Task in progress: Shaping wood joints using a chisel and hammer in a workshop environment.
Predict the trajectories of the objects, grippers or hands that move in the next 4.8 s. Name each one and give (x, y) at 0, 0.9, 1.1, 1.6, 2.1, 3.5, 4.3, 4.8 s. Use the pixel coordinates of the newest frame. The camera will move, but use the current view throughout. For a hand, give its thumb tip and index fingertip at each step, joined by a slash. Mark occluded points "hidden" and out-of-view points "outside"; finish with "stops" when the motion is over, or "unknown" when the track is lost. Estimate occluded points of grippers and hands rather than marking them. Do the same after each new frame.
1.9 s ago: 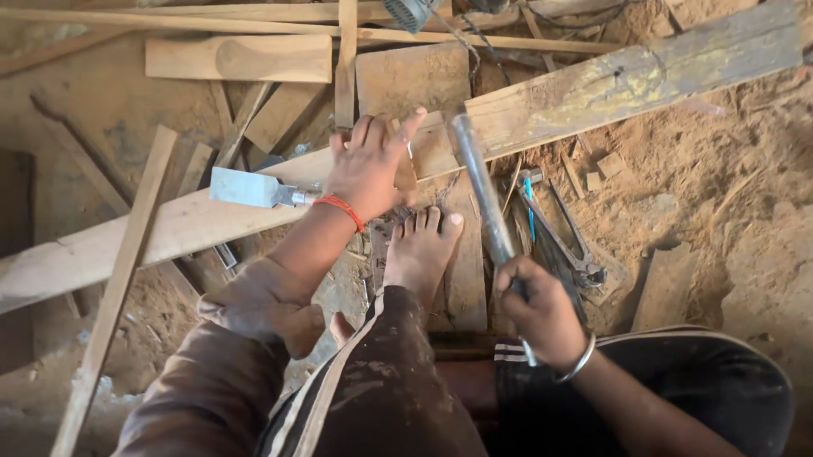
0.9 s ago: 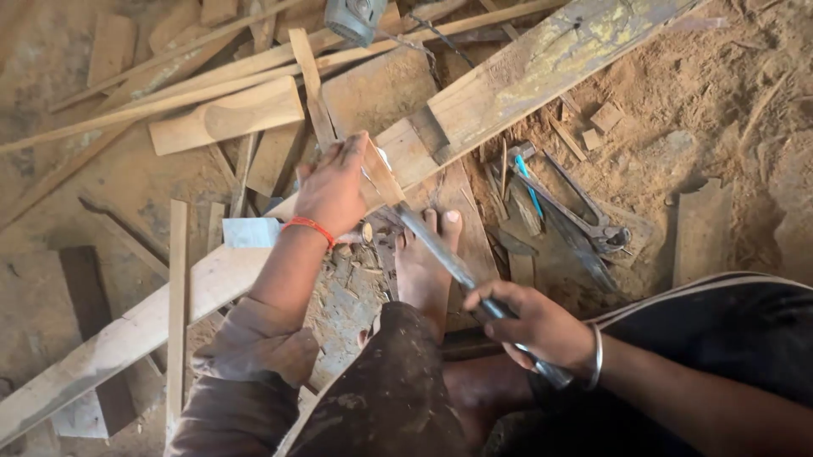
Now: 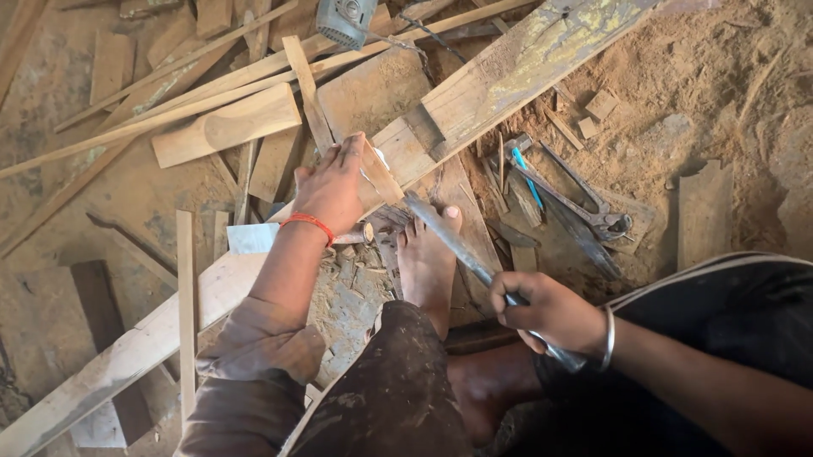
steel rod: (490, 279) (490, 263) (502, 278) (474, 286) (474, 291) (446, 225) (474, 252) (467, 271)
long notched wooden beam: (389, 160) (389, 160) (389, 160) (389, 160) (389, 160) (389, 160) (389, 160) (373, 167)
left hand: (348, 191)/(357, 135) (350, 188)/(356, 131) (351, 190)/(354, 129) (354, 184)/(359, 126) (348, 193)/(355, 131) (383, 201)/(344, 142) (383, 195)/(371, 138) (376, 197)/(359, 133)
right hand: (500, 318)/(502, 313) (484, 282)/(485, 275) (486, 288)/(493, 287) (467, 311)/(468, 316) (464, 288)/(471, 299) (450, 269)/(449, 258) (486, 289)/(486, 287) (472, 284)/(478, 291)

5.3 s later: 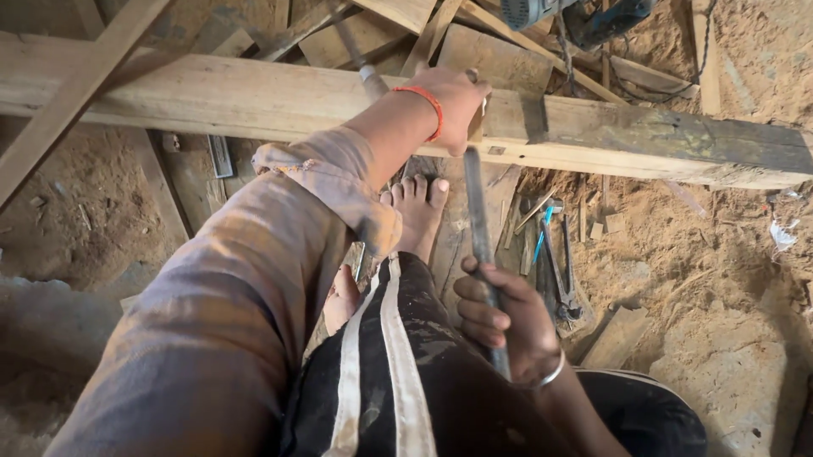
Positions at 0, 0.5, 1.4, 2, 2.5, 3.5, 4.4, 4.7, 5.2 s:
steel rod: (484, 260) (492, 271) (477, 260) (505, 278) (512, 292) (558, 292) (531, 286) (519, 293) (525, 295)
wide chisel with wooden handle: (366, 71) (366, 71) (366, 71) (366, 71) (366, 71) (366, 71) (528, 158) (594, 194) (599, 208)
small wooden block: (478, 121) (477, 127) (469, 121) (468, 113) (473, 126) (472, 229) (448, 241) stops
long notched wooden beam: (426, 117) (427, 119) (431, 115) (438, 139) (421, 140) stops
left hand: (451, 154)/(474, 95) (452, 158)/(481, 93) (447, 154)/(480, 91) (454, 142)/(479, 100) (461, 161)/(474, 112) (453, 247)/(459, 214) unknown
right hand: (486, 268)/(477, 273) (497, 267)/(482, 268) (489, 274)/(471, 275) (507, 286)/(494, 280) (511, 297)/(502, 288) (549, 299)/(542, 290) (529, 293)/(521, 284) (517, 297)/(510, 288) (522, 299)/(516, 289)

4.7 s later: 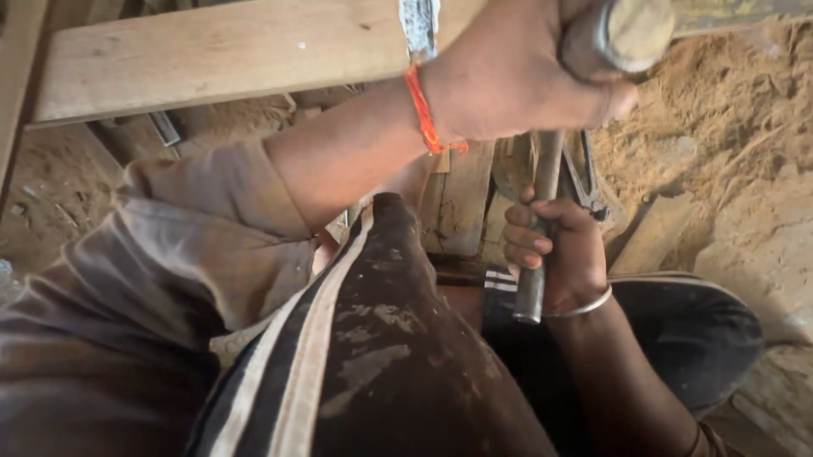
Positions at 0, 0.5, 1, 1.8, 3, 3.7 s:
steel rod: (544, 197) (552, 198) (552, 195) (561, 193) stops
wide chisel with wooden handle: (610, 38) (620, 55) (636, 62) (640, 63) (624, 65) (633, 109)
left hand: (615, 83)/(609, 72) (639, 113)/(634, 89) (638, 109)/(617, 96) (673, 124)/(646, 102) (650, 95)/(624, 92) (644, 143)/(662, 85)
right hand: (543, 203)/(532, 193) (550, 203)/(541, 193) (552, 200)/(544, 189) (559, 197)/(549, 187) stops

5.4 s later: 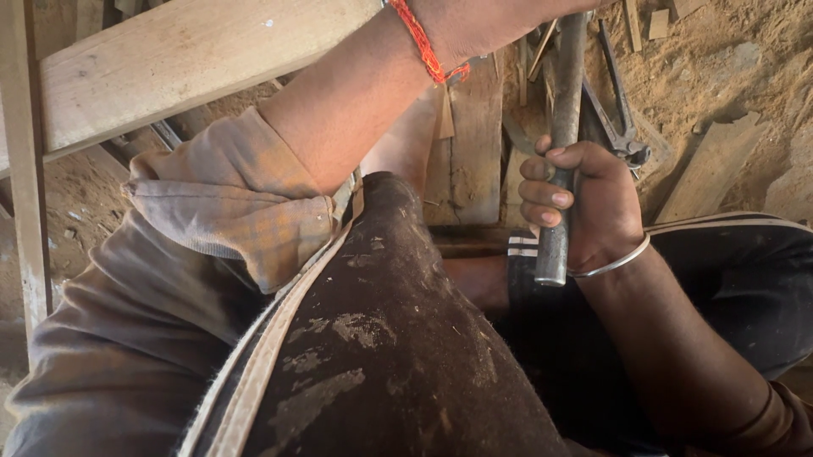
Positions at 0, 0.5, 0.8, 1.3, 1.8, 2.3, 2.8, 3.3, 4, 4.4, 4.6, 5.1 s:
steel rod: (563, 146) (565, 148) (568, 157) (689, 139) (777, 62) (783, 101) (688, 32) (637, 34) (789, 32) outside outside outside
wide chisel with wooden handle: hidden hidden hidden (624, 16) (584, 16) (578, 34) (568, 44) (536, 65) (554, 26) (577, 26) (552, 43) (556, 41)
right hand: (562, 157)/(549, 145) (563, 158)/(552, 146) (569, 160)/(557, 148) (662, 168)/(652, 132) (685, 172)/outside (653, 200)/(709, 109) (654, 214)/(705, 137) (624, 217)/(665, 138) (712, 194)/outside (686, 230)/(788, 89) (653, 197)/(721, 78) (663, 206)/(728, 98)

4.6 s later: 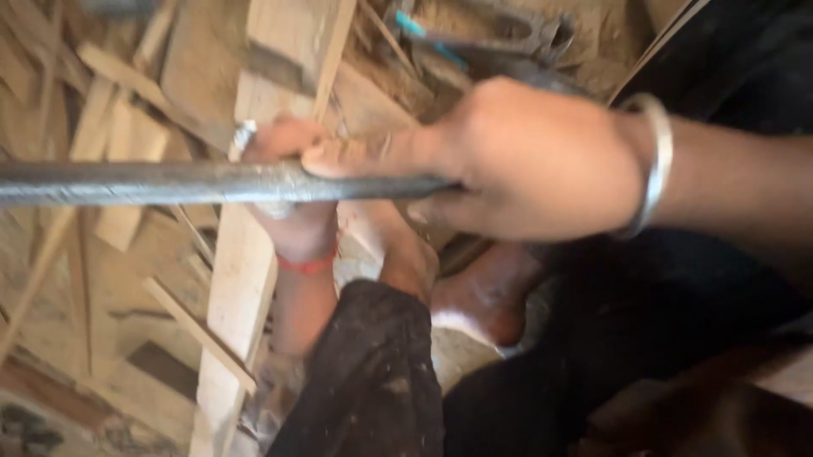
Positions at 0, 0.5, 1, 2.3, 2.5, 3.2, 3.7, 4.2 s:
steel rod: (210, 182) (256, 155) (300, 152) (414, 11) (415, 19) (444, 51) (480, 26) (487, 22)
wide chisel with wooden handle: (276, 204) (273, 203) (261, 209) (283, 214) (273, 204) (412, 195) (436, 160) (436, 160)
small wooden block: (376, 190) (376, 190) (376, 190) (376, 190) (376, 190) (376, 190) (377, 182) (390, 180)
left hand: (338, 159)/(318, 162) (338, 159)/(313, 163) (342, 154)/(311, 146) (337, 171)/(310, 180) (335, 166)/(309, 175) (460, 260)/(482, 248) (400, 204)/(350, 168) (412, 198)/(370, 157)
right hand: (418, 227)/(323, 179) (441, 217)/(358, 158) (451, 220)/(371, 146) (463, 120)/(414, 8) (461, 117)/(417, 7) (471, 90)/outside (489, 73)/outside (510, 60)/(508, 25)

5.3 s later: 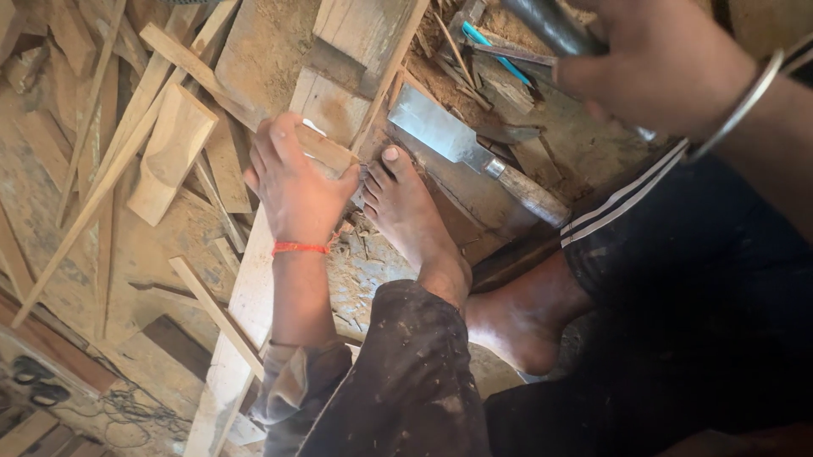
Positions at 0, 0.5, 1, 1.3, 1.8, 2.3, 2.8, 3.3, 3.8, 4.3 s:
steel rod: (559, 32) (362, 205) (344, 230) (339, 226) (483, 64) outside (441, 1) stops
small wooden block: (327, 150) (286, 152) (275, 158) (270, 157) (291, 168) (280, 163) (277, 172) (279, 170) (276, 173) (274, 189)
left hand: (355, 168)/(294, 113) (334, 183)/(223, 127) (326, 193)/(219, 145) (320, 187)/(215, 144) (328, 200)/(236, 153) (318, 190)/(220, 155) (317, 197)/(214, 165) (319, 193)/(216, 164) (319, 195)/(213, 168) (317, 197)/(200, 181)
right hand: (567, 72)/(572, 43) (486, 226)/(447, 160) (465, 242)/(439, 188) (461, 230)/(439, 188) (542, 86)/(538, 43) outside (302, 121)/(241, 121) (322, 124)/(262, 137) (354, 126)/(316, 157) (308, 157)/(253, 145)

